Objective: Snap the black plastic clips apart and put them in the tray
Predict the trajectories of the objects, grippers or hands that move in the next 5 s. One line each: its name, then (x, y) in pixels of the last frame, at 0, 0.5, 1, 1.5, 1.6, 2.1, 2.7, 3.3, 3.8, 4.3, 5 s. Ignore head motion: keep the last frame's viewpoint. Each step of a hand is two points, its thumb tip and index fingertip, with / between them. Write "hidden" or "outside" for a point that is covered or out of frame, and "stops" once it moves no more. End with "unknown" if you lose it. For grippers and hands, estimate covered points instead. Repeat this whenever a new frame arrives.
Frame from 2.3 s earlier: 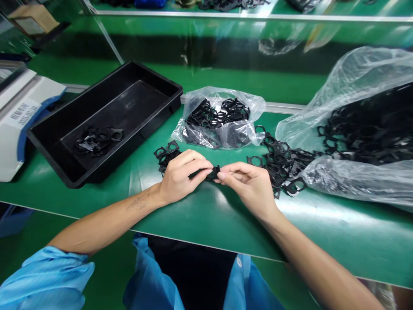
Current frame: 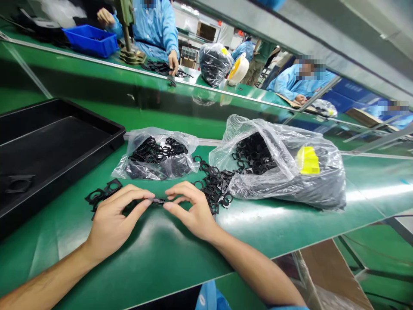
left hand: (149, 198)/(152, 198) (156, 202)/(155, 200) (155, 204)/(154, 205) (160, 205)/(155, 206) (159, 203)/(156, 202) (158, 197)/(157, 195) (158, 197)/(155, 196) (160, 201)/(159, 197) (159, 204)/(158, 202) (159, 202)/(155, 203) (161, 206)/(159, 200)
right hand: (161, 205)/(163, 197) (165, 203)/(164, 205) (162, 207)/(166, 210) (161, 205)/(167, 205) (159, 204)/(164, 204) (157, 201)/(162, 196) (157, 200)/(166, 200) (160, 198)/(168, 201) (162, 203)/(168, 206) (162, 202)/(166, 205) (159, 208)/(164, 198)

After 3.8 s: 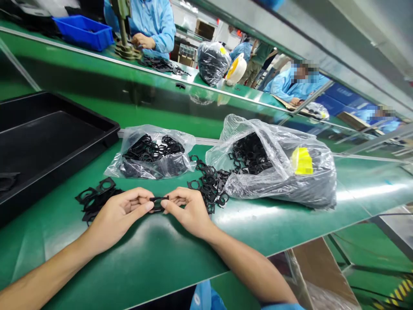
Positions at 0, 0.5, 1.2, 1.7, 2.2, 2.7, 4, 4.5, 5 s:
black plastic clip: (158, 203) (158, 203) (158, 205) (157, 203) (156, 202) (155, 202) (154, 194) (155, 193) (155, 198)
left hand: (155, 203)/(154, 201) (155, 201)/(151, 201) (157, 205)/(156, 198) (155, 204)/(154, 202) (154, 202)/(152, 201) (157, 202)/(154, 199) (152, 194)/(151, 193) (153, 194)/(151, 190) (155, 199)/(155, 198)
right hand: (158, 202)/(165, 205) (158, 201)/(163, 204) (155, 207)/(160, 197) (157, 207)/(156, 208) (155, 206)/(154, 206) (155, 203)/(157, 202) (157, 198)/(156, 205) stops

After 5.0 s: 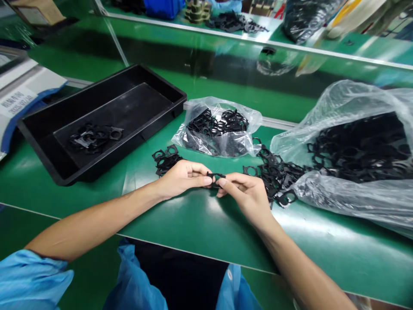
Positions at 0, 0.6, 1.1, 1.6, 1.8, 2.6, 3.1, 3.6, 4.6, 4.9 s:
black plastic clip: (215, 180) (212, 186) (214, 181) (217, 186) (217, 187) (216, 189) (215, 188) (216, 187) (218, 190) (217, 191)
left hand: (215, 181)/(212, 179) (210, 188)/(205, 191) (211, 182)/(213, 182) (216, 184)/(214, 182) (218, 187)/(214, 186) (216, 189)/(211, 187) (214, 187)/(211, 187) (216, 185)/(214, 184) (218, 187)/(218, 189) (215, 190)/(215, 196)
right hand: (216, 179)/(218, 188) (210, 183)/(212, 187) (217, 181)/(215, 182) (223, 187)/(222, 182) (220, 189)/(220, 184) (220, 187)/(218, 189) (213, 189)/(217, 190) (219, 182)/(221, 188) (223, 188)/(220, 184) (222, 192)/(220, 190)

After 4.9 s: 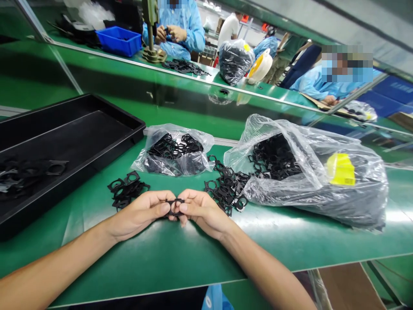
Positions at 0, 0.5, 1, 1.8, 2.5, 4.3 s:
black plastic clip: (176, 207) (177, 199) (173, 199) (172, 195) (160, 180) hidden
left hand: (171, 207)/(175, 213) (173, 195)/(177, 192) (171, 191)/(177, 190) (170, 197)/(164, 193) (154, 178)/(157, 173) unknown
right hand: (178, 207)/(179, 205) (179, 201)/(181, 204) (179, 190)/(176, 201) (176, 197)/(176, 193) (202, 177)/(200, 178) (184, 200)/(181, 199)

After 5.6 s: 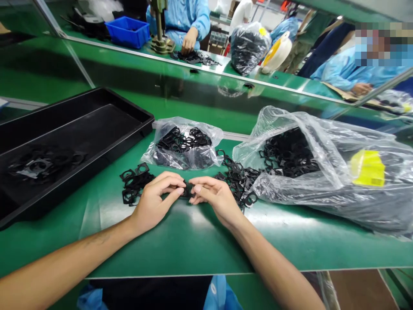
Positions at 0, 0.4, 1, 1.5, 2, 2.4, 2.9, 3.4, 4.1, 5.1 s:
black plastic clip: (188, 189) (187, 183) (186, 187) (187, 191) (189, 181) (186, 187) (185, 190) (184, 188) (185, 188) (187, 193)
left hand: (182, 188)/(186, 188) (180, 182)/(181, 180) (183, 186)/(183, 188) (182, 188)/(183, 192) (177, 182)/(175, 181) (185, 191)/(185, 187) (183, 191)/(189, 181) (184, 195)/(187, 181) (186, 195)/(188, 181) (185, 197)/(191, 187)
right hand: (193, 186)/(191, 182) (191, 185)/(192, 176) (184, 194)/(192, 186) (187, 187)/(192, 188) (191, 182)/(199, 185) (186, 187)/(194, 192) (185, 195)/(194, 194) (187, 191)/(194, 194) (188, 190)/(193, 194) (186, 197)/(195, 199)

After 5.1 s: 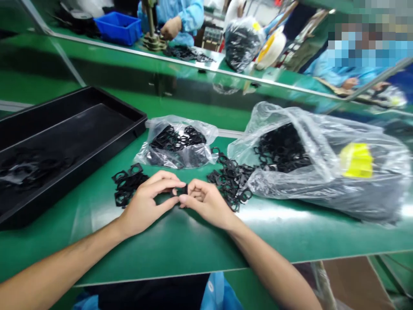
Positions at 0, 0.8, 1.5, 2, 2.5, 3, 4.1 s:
left hand: (180, 195)/(186, 184) (177, 187)/(174, 184) (177, 187)/(174, 184) (174, 182)/(172, 184) (172, 184)/(171, 184) (173, 186)/(171, 184) (175, 192)/(182, 192)
right hand: (179, 195)/(190, 197) (180, 195)/(193, 197) (179, 196)/(187, 201) (182, 189)/(185, 195) (180, 196)/(185, 201) (179, 198)/(185, 202) (189, 181)/(190, 197)

